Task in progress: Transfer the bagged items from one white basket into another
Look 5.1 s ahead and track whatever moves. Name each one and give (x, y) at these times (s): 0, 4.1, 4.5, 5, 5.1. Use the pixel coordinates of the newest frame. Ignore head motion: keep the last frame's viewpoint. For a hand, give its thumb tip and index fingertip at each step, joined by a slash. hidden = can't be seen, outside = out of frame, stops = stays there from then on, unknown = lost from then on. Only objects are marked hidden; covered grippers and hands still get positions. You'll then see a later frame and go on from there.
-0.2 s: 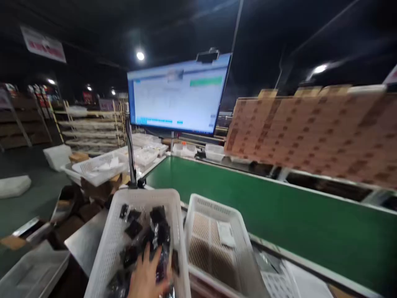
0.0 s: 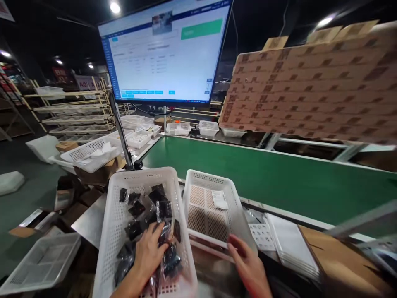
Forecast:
bag of black and light blue items: hidden (198, 191) (222, 195) stops
bunch of bagged dark and peach items: (158, 248) (146, 243) (145, 237) (154, 240) (156, 241)
bag of peach items: hidden (128, 217) (134, 214) (149, 214) (153, 214)
left hand: (162, 243)/(163, 222) (136, 227)/(133, 224) (138, 222)/(136, 218) unknown
right hand: (230, 243)/(229, 240) (196, 186)/(193, 192) (156, 222)/(156, 223) (200, 198)/(209, 186) (173, 214)/(176, 197)

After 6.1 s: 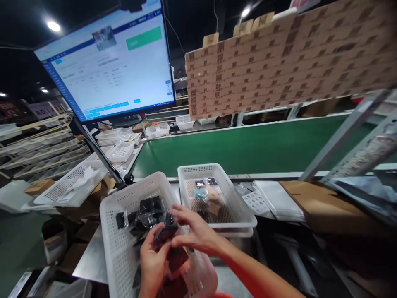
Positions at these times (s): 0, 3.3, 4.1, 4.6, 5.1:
bag of peach items: hidden (193, 190) (209, 187) stops
left hand: (169, 238)/(160, 225) (163, 234)/(163, 229) (175, 239)/(177, 215) unknown
right hand: (176, 225)/(175, 205) (197, 191)/(197, 183) (204, 205)/(201, 204) (201, 212)/(197, 212) (160, 243)/(162, 208)

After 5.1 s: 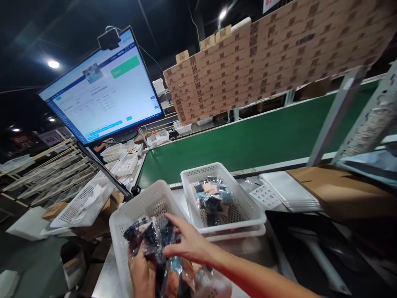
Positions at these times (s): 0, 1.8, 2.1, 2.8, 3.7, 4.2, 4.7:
bag of black items: (158, 236) (176, 229) hidden hidden hidden hidden hidden
bag of black and light blue items: hidden hidden hidden hidden hidden (141, 232) (166, 229)
left hand: (152, 237)/(143, 233) (164, 230)/(172, 224) (182, 263)/(186, 254) (177, 248)/(177, 242) (170, 290)/(162, 256) (142, 247)/(137, 244) unknown
right hand: (164, 250)/(165, 216) (188, 224)/(184, 209) unknown

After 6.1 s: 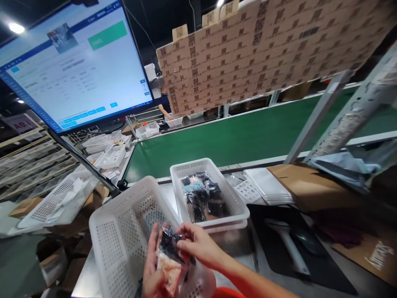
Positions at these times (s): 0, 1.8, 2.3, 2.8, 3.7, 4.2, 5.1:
bag of maroon and black items: hidden hidden (176, 253) (207, 196) hidden hidden hidden
bag of dark items: hidden hidden hidden hidden (176, 268) (169, 245) hidden
right hand: (176, 247)/(175, 238) (207, 185)/(206, 189) (177, 243)/(172, 238) (202, 198)/(211, 183) (201, 194)/(206, 182) (176, 280)/(171, 220) (172, 246)/(170, 217)

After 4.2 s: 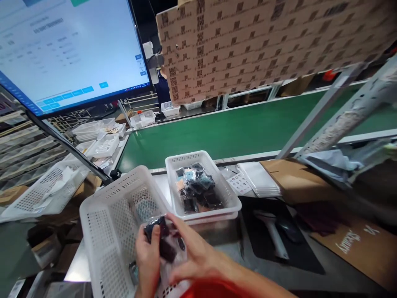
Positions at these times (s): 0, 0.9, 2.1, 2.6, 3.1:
bag of light blue items: hidden hidden (149, 245) (176, 207) (188, 176)
left hand: (155, 224)/(154, 225) (155, 235)/(152, 234) (140, 242)/(139, 243) unknown
right hand: (170, 274)/(166, 214) (167, 240)/(166, 210) (161, 253)/(162, 209) (174, 208)/(174, 202) (172, 218)/(173, 220)

